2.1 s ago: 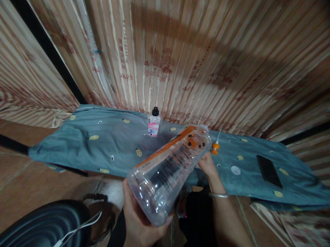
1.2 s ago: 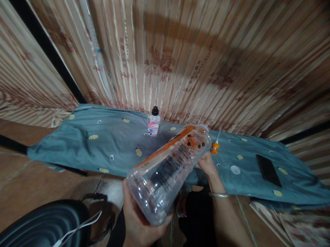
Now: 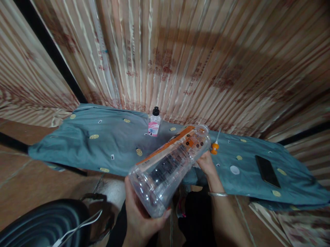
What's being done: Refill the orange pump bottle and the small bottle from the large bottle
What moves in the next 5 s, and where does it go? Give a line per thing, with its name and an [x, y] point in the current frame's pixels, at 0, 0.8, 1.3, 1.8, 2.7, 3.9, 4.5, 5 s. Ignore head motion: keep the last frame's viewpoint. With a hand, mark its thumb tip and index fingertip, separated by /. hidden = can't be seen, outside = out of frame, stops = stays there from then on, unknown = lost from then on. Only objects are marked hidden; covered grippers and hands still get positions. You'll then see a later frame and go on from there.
left hand: [170, 205]/[147, 173] [168, 201]/[144, 177] [168, 200]/[144, 175] [169, 201]/[146, 181] [168, 203]/[146, 178] [168, 203]/[147, 176] [167, 203]/[146, 177] [169, 204]/[147, 178]

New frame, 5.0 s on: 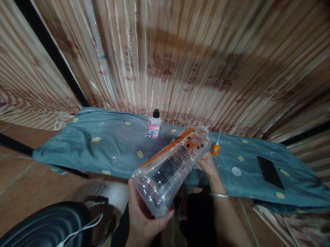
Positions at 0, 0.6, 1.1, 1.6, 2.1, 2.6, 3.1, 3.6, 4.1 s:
large clear plastic bottle: [171, 169] [171, 169] [171, 169] [171, 169] [171, 166] [171, 160] [171, 155] [171, 153] [161, 152]
right hand: [188, 152]/[192, 142] [188, 152]/[192, 141] [188, 152]/[192, 140] [188, 151]/[192, 140] [187, 152]/[192, 143] [188, 152]/[195, 137] [187, 151]/[192, 140] [189, 152]/[199, 135] [184, 175]/[186, 163]

